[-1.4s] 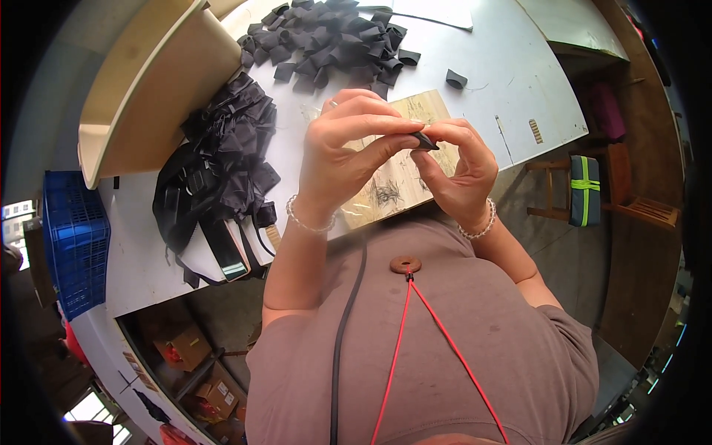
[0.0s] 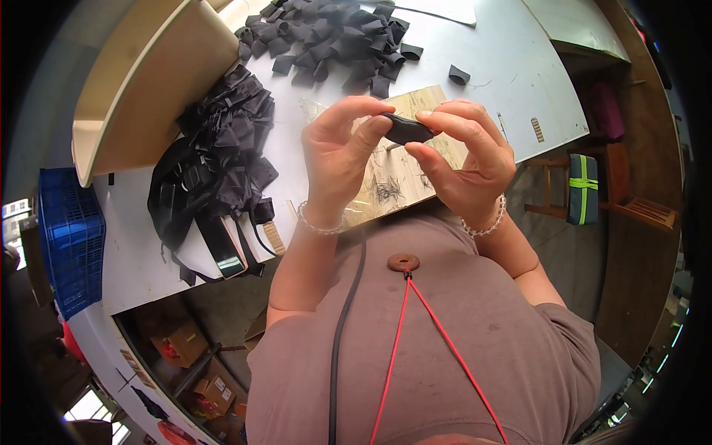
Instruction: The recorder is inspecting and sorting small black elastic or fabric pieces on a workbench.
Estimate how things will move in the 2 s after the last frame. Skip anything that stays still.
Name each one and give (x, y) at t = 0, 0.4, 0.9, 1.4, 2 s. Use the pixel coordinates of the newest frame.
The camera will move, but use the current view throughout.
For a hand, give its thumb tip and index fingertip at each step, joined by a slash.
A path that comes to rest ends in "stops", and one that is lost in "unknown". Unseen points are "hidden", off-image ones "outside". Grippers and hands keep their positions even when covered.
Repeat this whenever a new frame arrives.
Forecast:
small black fabric loop: (407, 130) (424, 142) (422, 140) (414, 135) (410, 132)
left hand: (387, 122)/(386, 107) (420, 136)/(415, 120) (420, 140)/(415, 125) (423, 147)/(419, 127) (422, 140)/(422, 122)
right hand: (413, 137)/(429, 122) (434, 148)/(445, 140) (422, 146)/(432, 139) stops

